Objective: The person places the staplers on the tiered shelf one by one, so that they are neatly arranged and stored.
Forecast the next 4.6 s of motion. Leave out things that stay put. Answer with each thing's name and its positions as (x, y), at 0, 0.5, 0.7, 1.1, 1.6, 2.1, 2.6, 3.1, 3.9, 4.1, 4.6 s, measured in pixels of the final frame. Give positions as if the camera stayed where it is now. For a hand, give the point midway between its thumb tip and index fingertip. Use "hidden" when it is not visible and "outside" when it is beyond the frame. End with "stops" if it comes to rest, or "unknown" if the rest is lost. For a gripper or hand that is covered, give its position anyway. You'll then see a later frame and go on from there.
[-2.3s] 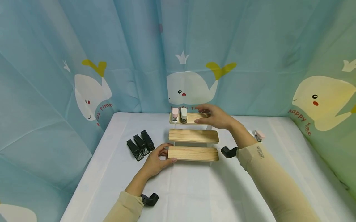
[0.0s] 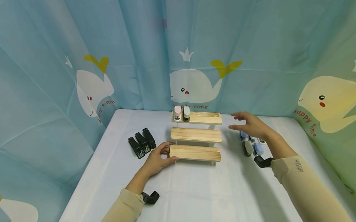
right hand: (236, 121) (241, 125) (244, 126) (247, 129) (249, 131) (249, 132) (249, 133) (248, 133) (249, 132) (249, 131) (248, 128)

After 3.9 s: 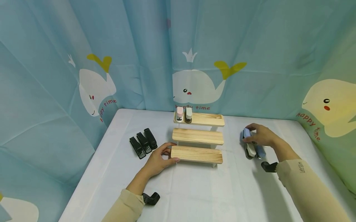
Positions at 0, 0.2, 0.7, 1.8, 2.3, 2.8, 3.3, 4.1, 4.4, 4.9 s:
light blue mini stapler: (246, 134) (247, 133) (246, 131) (241, 123) (238, 120) (233, 117) (230, 116) (219, 115) (215, 114) (209, 114)
right hand: (251, 134) (252, 133) (251, 131) (245, 124) (241, 120) (237, 117) (233, 116) (224, 114) (220, 114) (214, 114)

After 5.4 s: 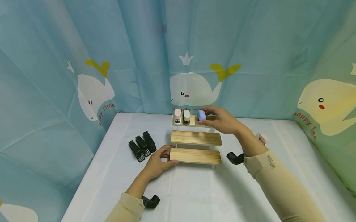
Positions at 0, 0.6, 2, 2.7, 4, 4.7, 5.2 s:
right hand: (206, 116) (202, 116) (199, 116) (200, 116) (210, 116) (216, 117) (220, 118)

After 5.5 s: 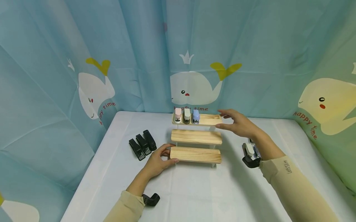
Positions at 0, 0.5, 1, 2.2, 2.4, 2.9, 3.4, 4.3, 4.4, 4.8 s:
right hand: (224, 118) (230, 121) (236, 127) (250, 141) (252, 143) (253, 147) (254, 148) stops

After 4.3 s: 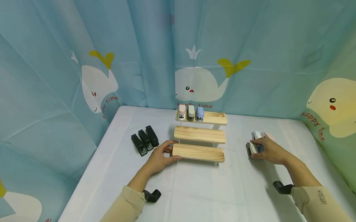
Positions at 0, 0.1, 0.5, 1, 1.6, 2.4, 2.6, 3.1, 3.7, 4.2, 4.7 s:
cream mini stapler: (252, 149) (252, 149) (252, 149) (251, 149) (251, 145) (249, 140) (249, 138) (247, 134) (241, 125) (235, 120) (229, 117)
right hand: (257, 149) (257, 149) (256, 150) (255, 149) (254, 146) (252, 138) (252, 137) (251, 133) (245, 124) (240, 120) (233, 116)

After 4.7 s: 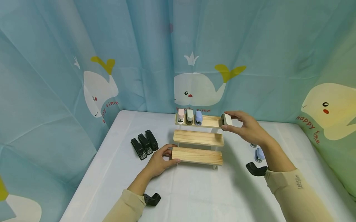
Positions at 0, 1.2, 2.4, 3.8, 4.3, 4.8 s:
cream mini stapler: (226, 120) (212, 117) stops
right hand: (231, 120) (216, 116) (213, 116) (222, 120) (229, 121) (238, 126)

